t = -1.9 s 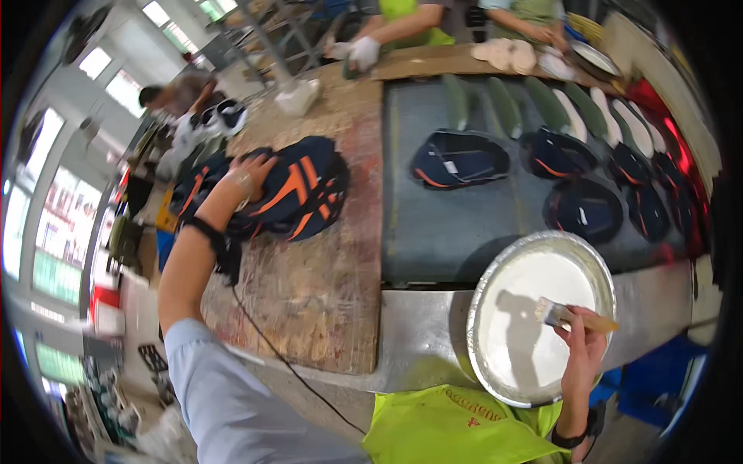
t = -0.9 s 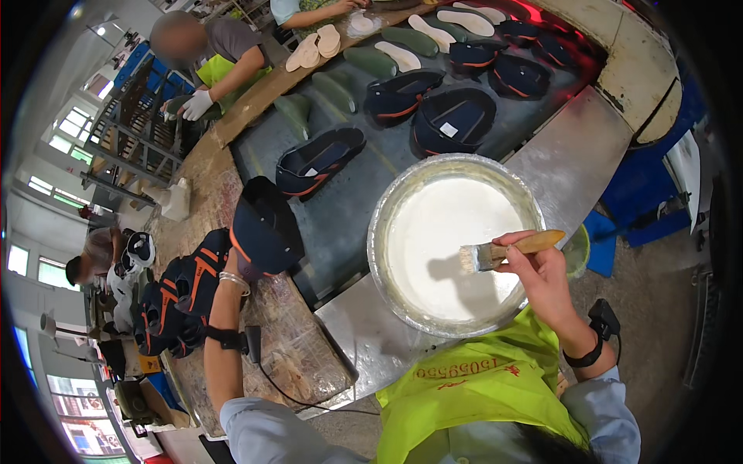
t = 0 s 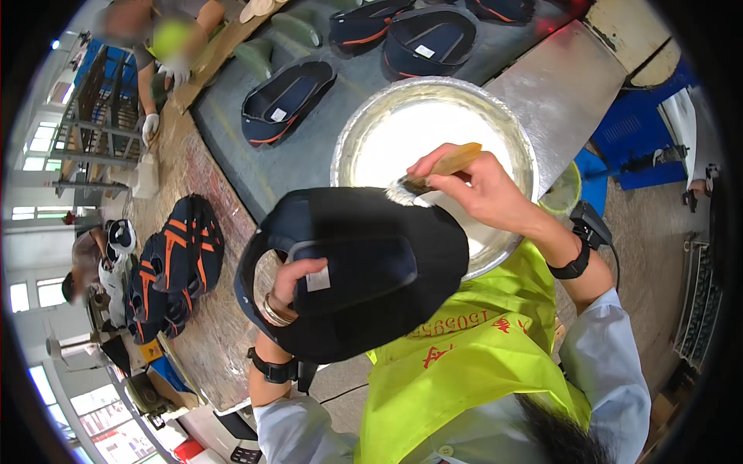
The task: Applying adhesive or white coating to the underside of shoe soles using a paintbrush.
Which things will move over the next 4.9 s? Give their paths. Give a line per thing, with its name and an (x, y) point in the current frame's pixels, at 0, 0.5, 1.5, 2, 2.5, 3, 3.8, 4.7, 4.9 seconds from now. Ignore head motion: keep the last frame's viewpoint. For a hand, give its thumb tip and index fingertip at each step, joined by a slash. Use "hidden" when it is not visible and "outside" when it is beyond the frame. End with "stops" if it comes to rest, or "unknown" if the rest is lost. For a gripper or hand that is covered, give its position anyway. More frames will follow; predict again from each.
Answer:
wooden-handled paintbrush: (434, 172) (452, 162) (457, 101) (442, 208) (430, 212) (424, 193) (502, 132) (510, 138) (519, 142)
navy and orange shoe upper: (352, 273) (348, 257) (372, 212) (349, 171) (314, 174) (291, 194) (253, 98) (366, 84) (376, 78)
left hand: (317, 261)/(334, 247) (295, 247)/(314, 247) (359, 261)/(345, 239) (333, 219)/(323, 200) (302, 202)/(301, 189) (303, 203)/(307, 192) (241, 140)/(233, 108) (325, 105)/(322, 115) (297, 96)/(294, 115)
right hand: (431, 177)/(421, 172) (448, 169)/(442, 164) (449, 108)/(441, 92) (437, 213)/(430, 210) (426, 218)/(416, 213) (419, 201)/(413, 193) (501, 137)/(496, 121) (511, 138)/(505, 129) (520, 142)/(514, 133)

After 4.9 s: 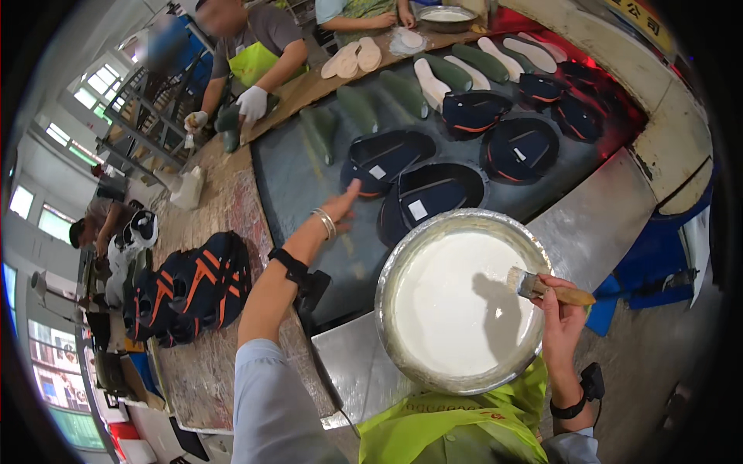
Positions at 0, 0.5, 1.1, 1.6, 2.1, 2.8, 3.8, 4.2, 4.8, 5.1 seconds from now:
wooden-handled paintbrush: (548, 289) (531, 278) (526, 291) (494, 297) (520, 310) (524, 335) (482, 299) (474, 320) (498, 325) (489, 319)
navy and orange shoe upper: (388, 160) (403, 158) (421, 136) stops
navy and orange shoe upper: hidden hidden hidden (160, 298) (181, 288) (183, 389) (359, 385) (405, 381) (374, 368) (382, 345)
navy and orange shoe upper: (216, 280) (216, 280) (216, 280) (222, 285) (244, 300) stops
left hand: (362, 182)/(351, 194) (372, 157)/(372, 170) (193, 260)/(190, 254) (233, 295)/(208, 297) (212, 298)/(201, 277) (215, 436)/(186, 421) (349, 406)/(336, 391) (382, 400)/(387, 380) (348, 362)/(344, 341) (352, 370)/(339, 348)
right hand: (549, 290)/(546, 280) (534, 278)/(532, 268) (534, 290)/(527, 279) (502, 297)/(495, 286) (524, 310)/(516, 300) (528, 335)/(516, 325) (479, 304)/(475, 299) (469, 326)/(460, 322) (493, 325)/(487, 322) (486, 320)/(482, 317)

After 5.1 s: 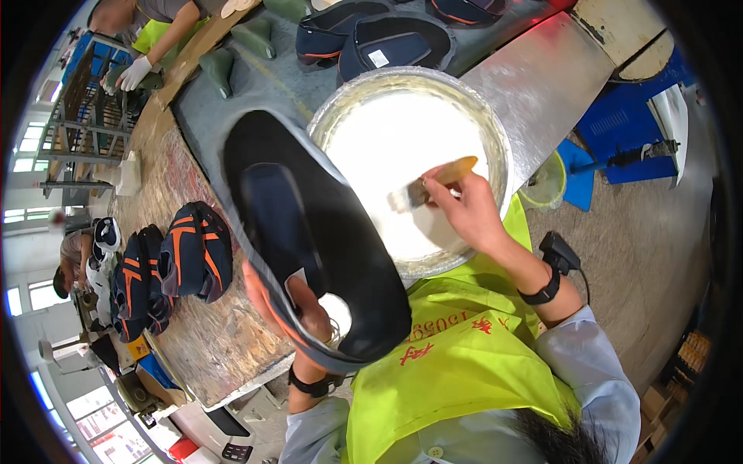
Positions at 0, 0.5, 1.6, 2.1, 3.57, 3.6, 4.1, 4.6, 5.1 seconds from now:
wooden-handled paintbrush: (434, 183) (456, 100) (423, 160) (433, 152) (465, 185) (465, 182) (428, 154) (421, 151) (457, 194)
navy and orange shoe upper: (313, 238) (356, 212) (262, 178) (263, 95) (255, 96) stops
navy and orange shoe upper: (196, 249) (196, 249) (196, 249) (196, 249) (177, 247) (164, 256) (321, 267) (367, 251) (307, 246)
left hand: (292, 275)/(269, 254) (344, 253)/(342, 237) (279, 198)/(279, 178) (235, 122)/(237, 105) (162, 265)/(146, 243) (156, 272)/(136, 252) (287, 280)/(287, 264) (333, 245)/(347, 223) (276, 258)/(265, 235)
right hand: (430, 184)/(427, 183) (450, 112)/(439, 98) (410, 175)/(405, 159) (437, 157)/(428, 146) (467, 181)/(454, 173) (467, 179)/(456, 170) (426, 161)/(425, 158) (422, 166)/(410, 159) (448, 200)/(444, 191)

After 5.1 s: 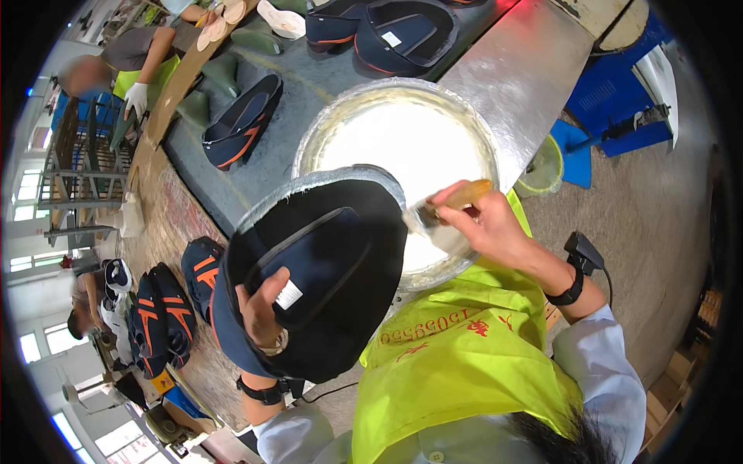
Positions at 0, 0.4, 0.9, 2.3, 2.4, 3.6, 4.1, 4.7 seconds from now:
wooden-handled paintbrush: (449, 203) (446, 163) (432, 191) (418, 174) (409, 186) (462, 137) (466, 122) (456, 125)
navy and orange shoe upper: (311, 273) (325, 273) (291, 243) (282, 177) (289, 172) (224, 109) (322, 107) (338, 81)
left hand: (283, 288)/(269, 266) (285, 280)/(280, 264) (305, 280)/(276, 260) (280, 216)/(276, 196) (275, 219)/(285, 194) (233, 140)/(227, 128) (282, 129)/(288, 136) (260, 121)/(248, 127)
right hand: (442, 210)/(437, 202) (437, 159)/(429, 157) (424, 190)/(422, 193) (408, 186)/(403, 174) (401, 196)/(394, 185) (461, 139)/(450, 129) (471, 121)/(464, 114) (457, 122)/(448, 126)

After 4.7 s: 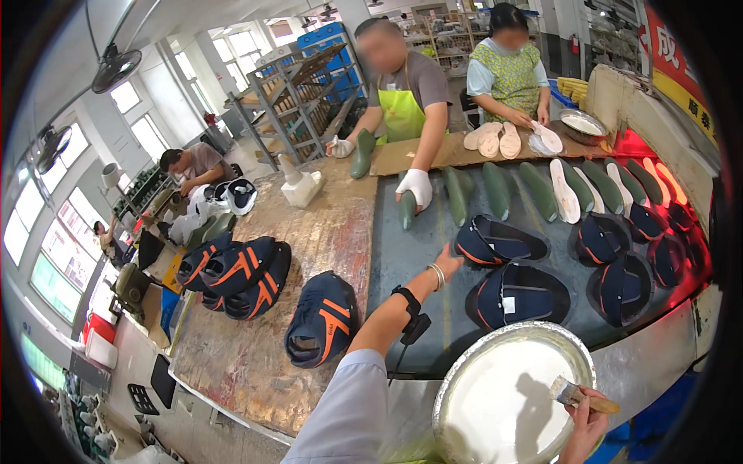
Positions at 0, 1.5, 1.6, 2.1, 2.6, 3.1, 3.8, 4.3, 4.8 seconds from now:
wooden-handled paintbrush: (583, 398) (554, 422) (543, 414) (530, 397) (525, 410) (535, 424) (529, 409) (534, 411) (519, 408)
navy and orange shoe upper: (238, 263) (278, 330) (275, 334) (387, 420) (429, 436) (406, 414) (420, 378) (462, 381) (463, 354)
left hand: (464, 256)/(449, 246) (266, 338)/(261, 312) (254, 356)/(256, 345) (366, 401)/(385, 397) (423, 417)/(450, 404) (393, 391)/(401, 396) (402, 407)/(400, 387) (430, 406)/(433, 384) (411, 362)/(429, 358)
right hand: (585, 397)/(578, 394) (559, 423)/(558, 412) (548, 414)/(547, 405) (526, 398)/(527, 393) (516, 411)/(515, 403) (527, 426)/(526, 420) (527, 410)/(528, 405) (530, 409)/(528, 400) (514, 413)/(515, 402)

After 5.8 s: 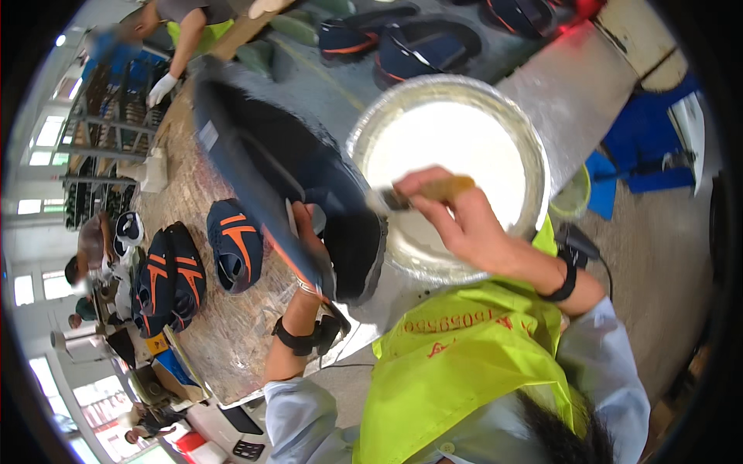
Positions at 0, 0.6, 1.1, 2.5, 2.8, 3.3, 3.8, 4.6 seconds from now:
wooden-handled paintbrush: (420, 194) (467, 160) (469, 177) (451, 171) (443, 163) (470, 198) (464, 167) (462, 201)
navy and orange shoe upper: (290, 180) (288, 115) (289, 93) stops
navy and orange shoe upper: (234, 245) (234, 245) (234, 245) (374, 270) (380, 274) (336, 240) (331, 220) (346, 179)
left hand: (299, 201)/(295, 198) (288, 134)/(296, 129) (264, 201)/(266, 184) (347, 270)/(358, 244) (351, 265)/(362, 239) (305, 253)/(318, 244) (350, 263)/(340, 240) (346, 226)/(321, 202)
right hand: (422, 200)/(411, 190) (470, 161)/(462, 152) (476, 174)/(466, 165) (447, 177)/(433, 172) (445, 179)/(436, 172) (466, 196)/(459, 195) (463, 168)/(458, 162) (458, 202)/(450, 194)

